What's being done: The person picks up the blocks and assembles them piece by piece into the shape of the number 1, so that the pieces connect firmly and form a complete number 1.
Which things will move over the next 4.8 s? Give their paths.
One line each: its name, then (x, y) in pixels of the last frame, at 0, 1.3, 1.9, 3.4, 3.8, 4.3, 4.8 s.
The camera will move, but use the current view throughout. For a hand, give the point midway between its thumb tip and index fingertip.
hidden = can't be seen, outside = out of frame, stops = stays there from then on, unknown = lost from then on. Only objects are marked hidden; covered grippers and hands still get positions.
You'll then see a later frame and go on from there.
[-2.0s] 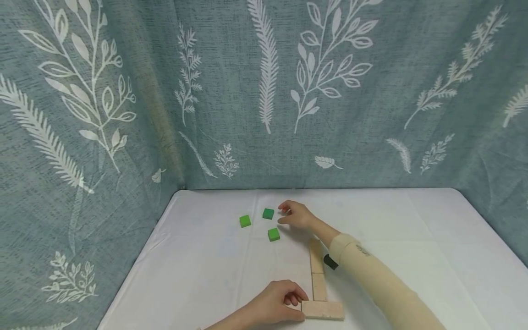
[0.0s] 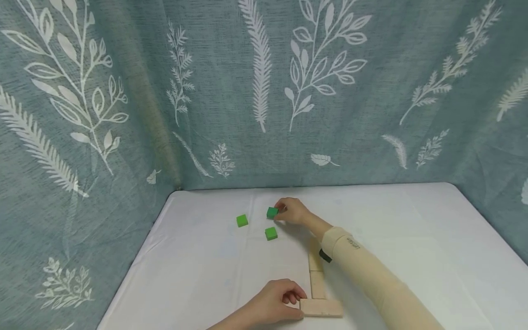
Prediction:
dark green square block: (272, 213) (296, 218) (305, 224) (309, 229) stops
right hand: (265, 212) (289, 217) (297, 222) (301, 229) stops

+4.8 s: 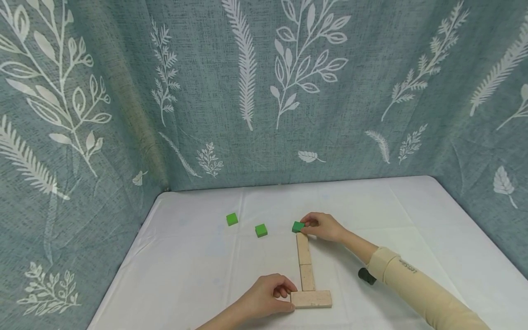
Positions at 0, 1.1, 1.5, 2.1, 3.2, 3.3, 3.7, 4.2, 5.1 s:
left hand: (284, 295) (282, 287) (273, 266) (254, 236) (222, 215) (222, 216) (223, 215) (223, 216) (229, 218)

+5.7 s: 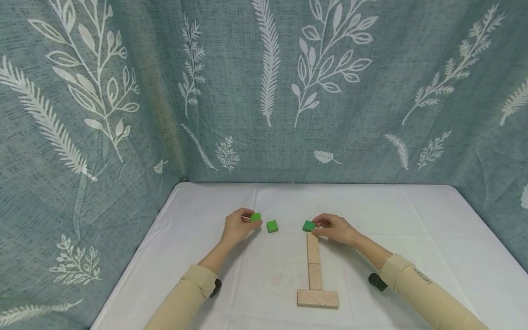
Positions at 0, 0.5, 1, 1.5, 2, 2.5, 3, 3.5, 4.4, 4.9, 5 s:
light green square block: (256, 217) (266, 220) (279, 223) (288, 227) (293, 230) (297, 231) stops
left hand: (248, 215) (258, 219) (270, 222) (280, 225) (284, 228) (289, 229) (290, 229) (291, 229) (291, 228) (289, 225) (288, 224)

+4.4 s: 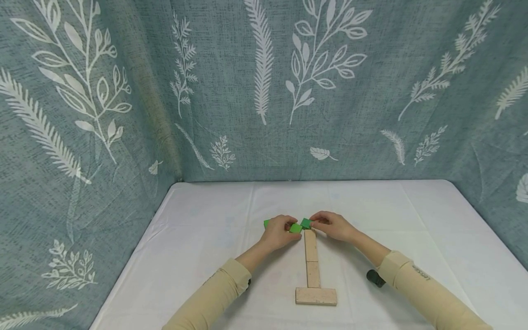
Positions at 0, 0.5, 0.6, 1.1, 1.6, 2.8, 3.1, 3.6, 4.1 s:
left hand: (288, 226) (286, 223) (285, 222) (279, 218) (270, 216) (263, 221) stops

